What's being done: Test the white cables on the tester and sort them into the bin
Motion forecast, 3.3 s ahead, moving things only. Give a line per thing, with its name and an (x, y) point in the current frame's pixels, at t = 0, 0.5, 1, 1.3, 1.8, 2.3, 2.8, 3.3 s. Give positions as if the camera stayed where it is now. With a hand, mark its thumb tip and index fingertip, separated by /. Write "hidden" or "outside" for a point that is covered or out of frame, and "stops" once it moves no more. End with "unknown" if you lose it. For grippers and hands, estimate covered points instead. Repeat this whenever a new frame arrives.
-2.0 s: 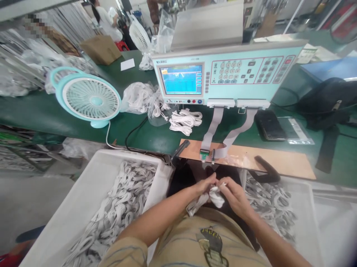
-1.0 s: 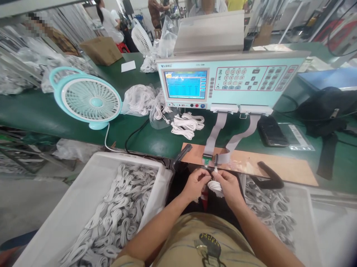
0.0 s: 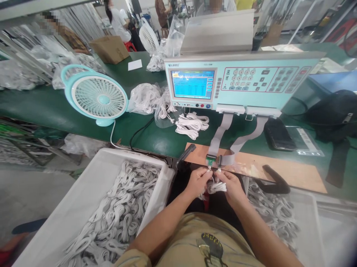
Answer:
coiled white cable: (217, 187) (218, 187) (219, 188) (218, 187) (228, 203) hidden hidden hidden
coiled white cable: (202, 194) (205, 194) (203, 198) (202, 198) (206, 207) (215, 219) (218, 229) (217, 217)
left hand: (212, 172)/(212, 181) (211, 171)/(211, 179) (213, 169)/(212, 178) (212, 167)/(212, 177) (211, 174)/(214, 182) (215, 178)/(223, 190) (225, 209)/(221, 209) (218, 208)/(215, 207)
right hand: (218, 173)/(218, 178) (218, 173)/(218, 178) (219, 173)/(214, 173) (219, 174)/(215, 173) (233, 185)/(231, 192) (225, 231)/(217, 227) (225, 233)/(220, 234) (218, 207)/(218, 212)

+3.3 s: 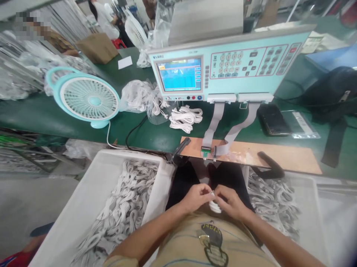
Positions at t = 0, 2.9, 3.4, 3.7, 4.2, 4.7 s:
coiled white cable: (214, 205) hidden hidden (209, 175) (210, 175) (216, 178)
coiled white cable: hidden hidden hidden hidden (169, 190) (203, 188)
coiled white cable: hidden hidden hidden hidden (153, 204) (189, 195)
left hand: (215, 196)/(213, 196) (152, 232)/(150, 223) (150, 216)/(147, 213) (152, 214)/(150, 211) (172, 186)/(177, 166) (205, 180)/(207, 167)

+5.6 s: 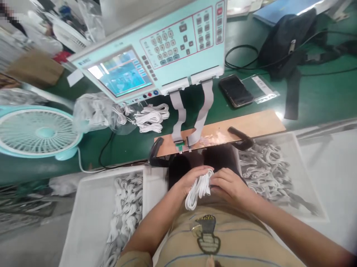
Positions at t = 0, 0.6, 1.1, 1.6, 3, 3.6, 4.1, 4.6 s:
coiled white cable: (204, 184) (190, 187) (187, 184) (198, 187) (188, 168) (189, 168) (190, 170) hidden
coiled white cable: (192, 197) (186, 208) (174, 210) (177, 209) (180, 183) (180, 181) (182, 184) (199, 189)
left hand: (210, 171)/(213, 170) (197, 174)/(201, 174) (185, 181)/(187, 177) (190, 180)/(193, 181) (179, 156)/(184, 162) (180, 153)/(184, 161) (184, 158)/(188, 160) (195, 161)/(199, 170)
right hand: (213, 189)/(209, 188) (197, 181)/(196, 184) (194, 177)/(191, 177) (196, 171)/(195, 175) (183, 157)/(185, 159) (184, 156)/(185, 158) (187, 157)/(190, 163) (256, 158)/(260, 158)

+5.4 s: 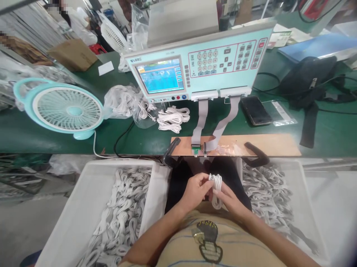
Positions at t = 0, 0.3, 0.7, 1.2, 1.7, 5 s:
coiled white cable: (217, 191) (209, 185) (200, 191) (202, 181) (206, 172) hidden
left hand: (212, 182)/(213, 182) (203, 176)/(206, 180) (200, 176)/(201, 182) (201, 167)/(201, 173) (201, 165)/(202, 169) unknown
right hand: (215, 190)/(209, 185) (215, 195)/(208, 181) (204, 186)/(203, 188) (204, 174)/(204, 177) (206, 162)/(205, 164) (198, 120)/(197, 122)

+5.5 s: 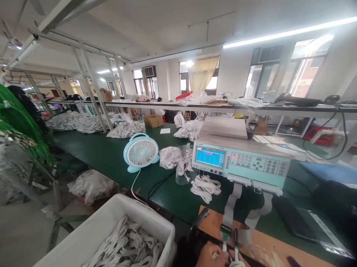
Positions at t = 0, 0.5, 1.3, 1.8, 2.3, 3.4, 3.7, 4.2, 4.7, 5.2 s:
left hand: (227, 255)/(227, 264) (232, 251)/(229, 266) (231, 250)/(232, 260) (231, 250)/(230, 260) (230, 243)/(228, 258) outside outside outside outside outside

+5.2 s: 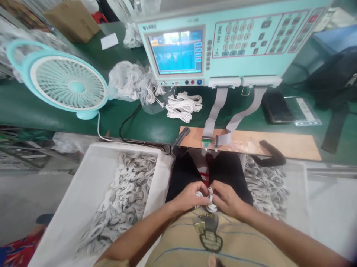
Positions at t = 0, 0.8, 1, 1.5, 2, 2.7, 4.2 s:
coiled white cable: (211, 202) (215, 170) (216, 170) (210, 165) (209, 164) (209, 164) hidden
coiled white cable: (199, 195) (200, 176) (200, 171) (200, 173) (199, 174) (200, 171) (202, 200)
left hand: (210, 203)/(208, 195) (211, 162)/(211, 166) (208, 163)/(207, 168) (206, 155)/(206, 161) (208, 154)/(208, 159) (209, 149)/(208, 158) (210, 197)/(211, 183)
right hand: (211, 192)/(212, 196) (215, 156)/(216, 161) (215, 155)/(216, 160) (214, 154)/(214, 158) (214, 153)/(216, 161) (215, 154)/(212, 156) (220, 196)/(213, 192)

